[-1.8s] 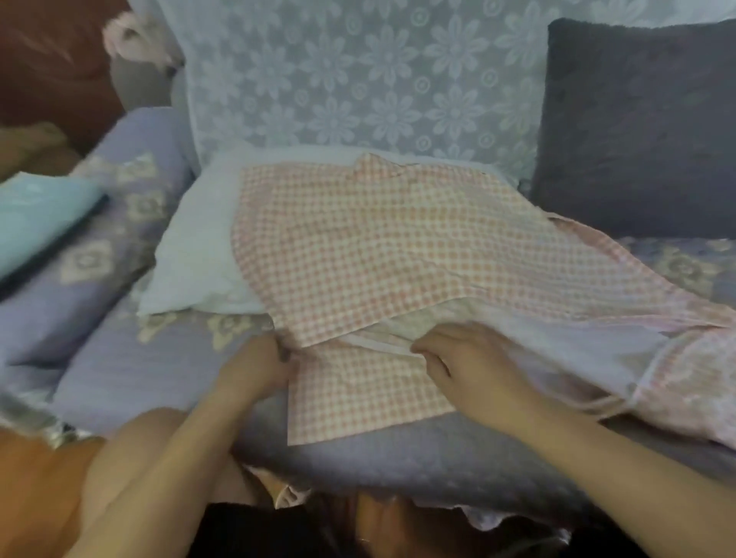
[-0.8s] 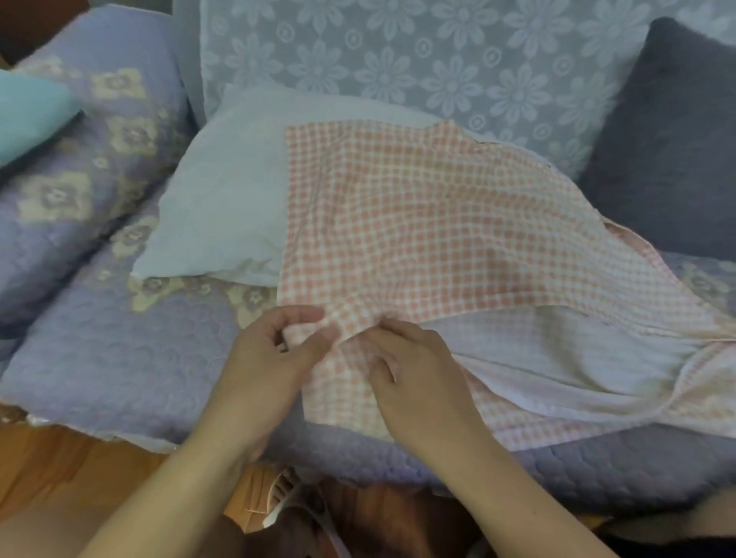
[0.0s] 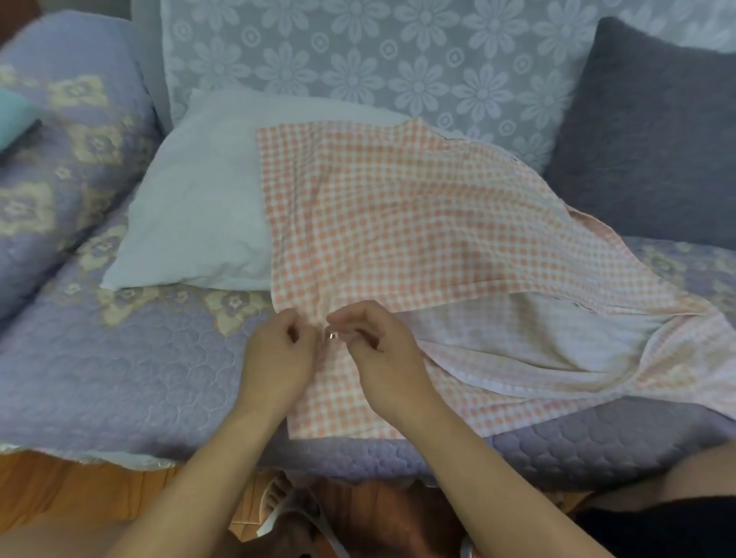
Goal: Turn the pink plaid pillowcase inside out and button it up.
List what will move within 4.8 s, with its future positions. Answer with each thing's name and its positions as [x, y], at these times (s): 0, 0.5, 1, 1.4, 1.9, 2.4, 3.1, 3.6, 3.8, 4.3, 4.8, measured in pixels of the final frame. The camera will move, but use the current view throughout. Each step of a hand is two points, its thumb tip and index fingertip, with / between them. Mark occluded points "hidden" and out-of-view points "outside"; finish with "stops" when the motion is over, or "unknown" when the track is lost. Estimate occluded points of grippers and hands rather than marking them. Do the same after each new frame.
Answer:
pink plaid pillowcase: [454, 274] [452, 273] [449, 271] [449, 272] [449, 271] [429, 271] [454, 272] [456, 275] [458, 276] [452, 274] [441, 280]
left hand: [312, 326]/[305, 346] [322, 339]/[327, 320] [327, 319]/[338, 329] [334, 325]/[331, 324] [333, 323]/[335, 308] [233, 295]/[241, 288] [426, 314]/[422, 314] [425, 345]/[434, 342] [426, 333]/[425, 306] [376, 316]/[398, 312] [446, 347]/[452, 328]
right hand: [356, 341]/[330, 324] [360, 346]/[340, 336] [352, 319]/[343, 314] [336, 336]/[333, 330] [348, 328]/[346, 335] [440, 305]/[442, 323] [455, 319]/[453, 332] [465, 324]/[462, 341] [461, 326]/[463, 344] [500, 311]/[507, 330] [583, 329]/[579, 356]

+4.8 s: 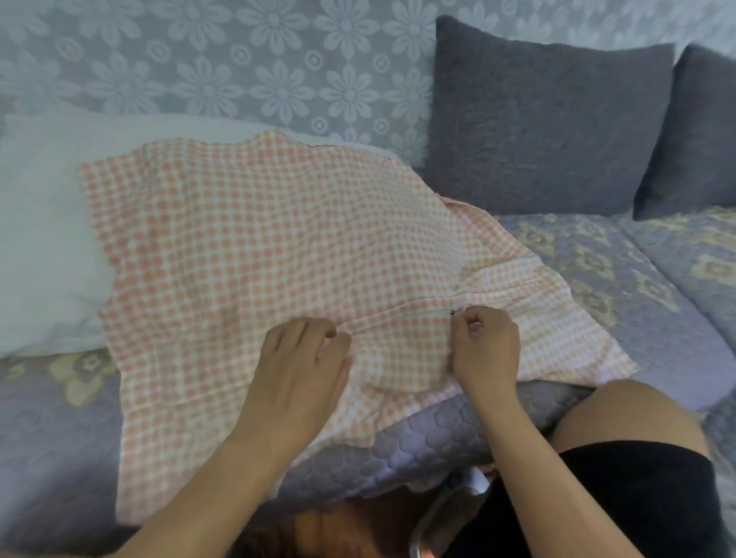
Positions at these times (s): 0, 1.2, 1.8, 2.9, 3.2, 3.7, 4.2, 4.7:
pink plaid pillowcase: [322, 293] [370, 277] [465, 265] [460, 263] [438, 281] [455, 327] [712, 322] outside
left hand: [336, 363]/[338, 342] [353, 358]/[377, 344] [486, 302]/[480, 305] [450, 344]/[464, 332] [441, 396]/[432, 364] [253, 500]/[271, 435] [536, 343]/[587, 315] [502, 318]/[497, 269]
right hand: [464, 315]/[464, 343] [496, 295]/[504, 306] [509, 304]/[515, 317] [597, 292]/[591, 288] [602, 295]/[611, 307] [649, 331]/[657, 346] [559, 338]/[556, 240] outside/[724, 291]

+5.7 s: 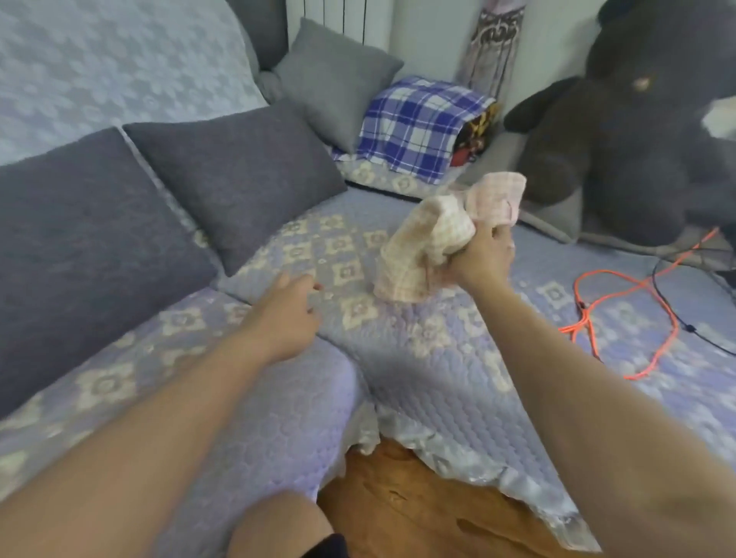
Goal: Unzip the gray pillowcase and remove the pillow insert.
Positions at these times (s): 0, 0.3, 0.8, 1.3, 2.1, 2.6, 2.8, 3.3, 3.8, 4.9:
pink plaid pillowcase: [443, 232] [456, 311] stops
gray zippered pillowcase: [81, 259] [81, 259] [81, 259] [59, 288] [186, 368] [164, 344] [173, 408] [194, 396] [87, 293] [160, 374]
left hand: [312, 309]/[319, 287] [233, 389]/[235, 351] outside outside outside outside outside outside outside outside
right hand: [454, 238]/[475, 227] [391, 338]/[392, 327] outside outside [196, 445]/[171, 398] [255, 404]/[245, 363] [228, 381]/[204, 374] [155, 395]/[183, 363] [138, 326]/[188, 275] [333, 334]/[329, 345]

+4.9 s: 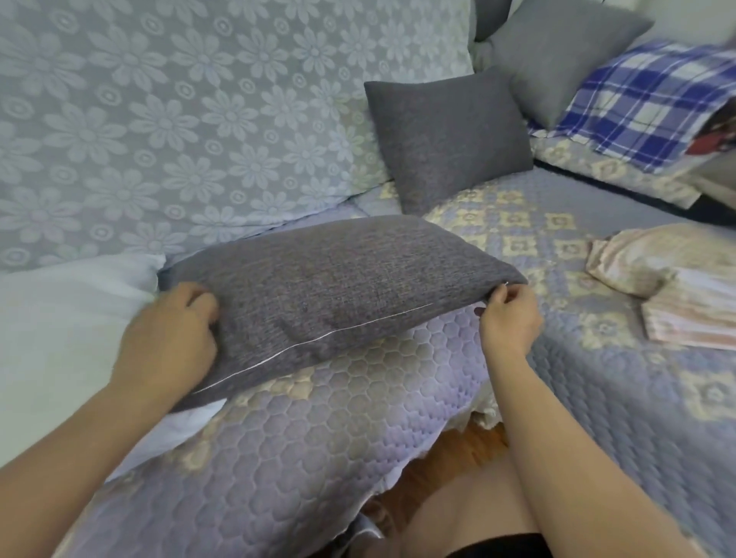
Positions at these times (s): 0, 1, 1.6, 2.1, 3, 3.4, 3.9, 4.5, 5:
gray zippered pillowcase: [339, 288] [323, 282] [300, 283] [302, 286] [315, 284] [313, 292] [313, 292] [313, 293] [299, 272]
white pillow insert with red piping: hidden hidden hidden hidden hidden [300, 347] [274, 344] [243, 340] [334, 331]
left hand: [197, 330]/[208, 324] [238, 341]/[266, 318] [434, 368]/[435, 367] [464, 343]/[450, 343] [338, 338]/[341, 340] [222, 345]/[223, 350] [183, 329]/[186, 326] [184, 349]/[167, 319] [256, 299]/[260, 288]
right hand: [506, 287]/[498, 296] [485, 305]/[487, 321] [479, 332]/[476, 339] [467, 347]/[461, 337] [499, 323]/[502, 320] [368, 325]/[354, 303] [247, 329]/[240, 327] [280, 322]/[261, 309] [488, 321]/[491, 292]

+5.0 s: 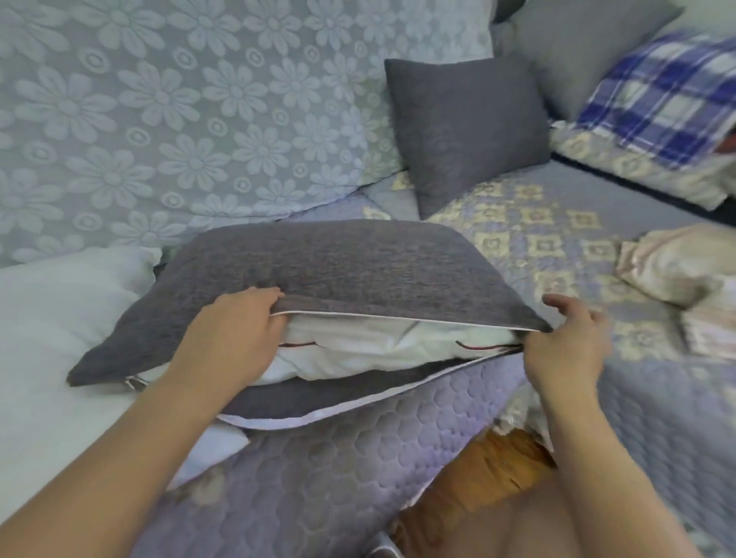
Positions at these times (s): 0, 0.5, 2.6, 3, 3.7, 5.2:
gray zippered pillowcase: [328, 276] [338, 288] [375, 238] [405, 249] [394, 247] [253, 99]
white pillow insert with red piping: [368, 345] [318, 357] [404, 305] [398, 348] [407, 335] [176, 388]
left hand: [280, 308]/[282, 294] [237, 336]/[228, 298] [201, 318]/[199, 361] [296, 383]/[270, 354] [217, 373]/[225, 403] [127, 223]/[90, 216]
right hand: [540, 336]/[542, 303] [374, 350]/[361, 313] [521, 255]/[501, 264] [467, 348]/[464, 378] [325, 396]/[299, 370] [288, 72]/[296, 90]

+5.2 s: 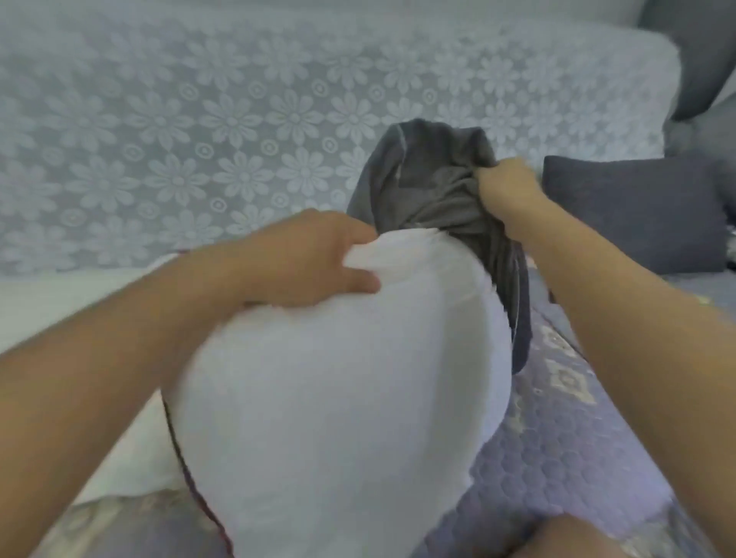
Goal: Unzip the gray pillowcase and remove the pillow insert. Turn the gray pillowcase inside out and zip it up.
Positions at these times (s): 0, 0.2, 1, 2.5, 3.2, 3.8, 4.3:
gray zippered pillowcase: [443, 190] [530, 247] [562, 406] [539, 389] [558, 378] [517, 422] [508, 417]
white pillow insert with red piping: [339, 391] [305, 330] [297, 342] [244, 271] stops
left hand: [376, 277]/[358, 268] [279, 247]/[290, 218] [270, 283]/[257, 257] [403, 427]/[415, 398] [419, 454]/[418, 417] [488, 412]/[498, 404] [414, 407]/[408, 403]
right hand: [478, 176]/[477, 187] [580, 237]/[581, 249] [587, 372]/[616, 369] [541, 394]/[531, 386] [585, 384]/[566, 376] [563, 411]/[579, 397] [522, 386]/[530, 390]

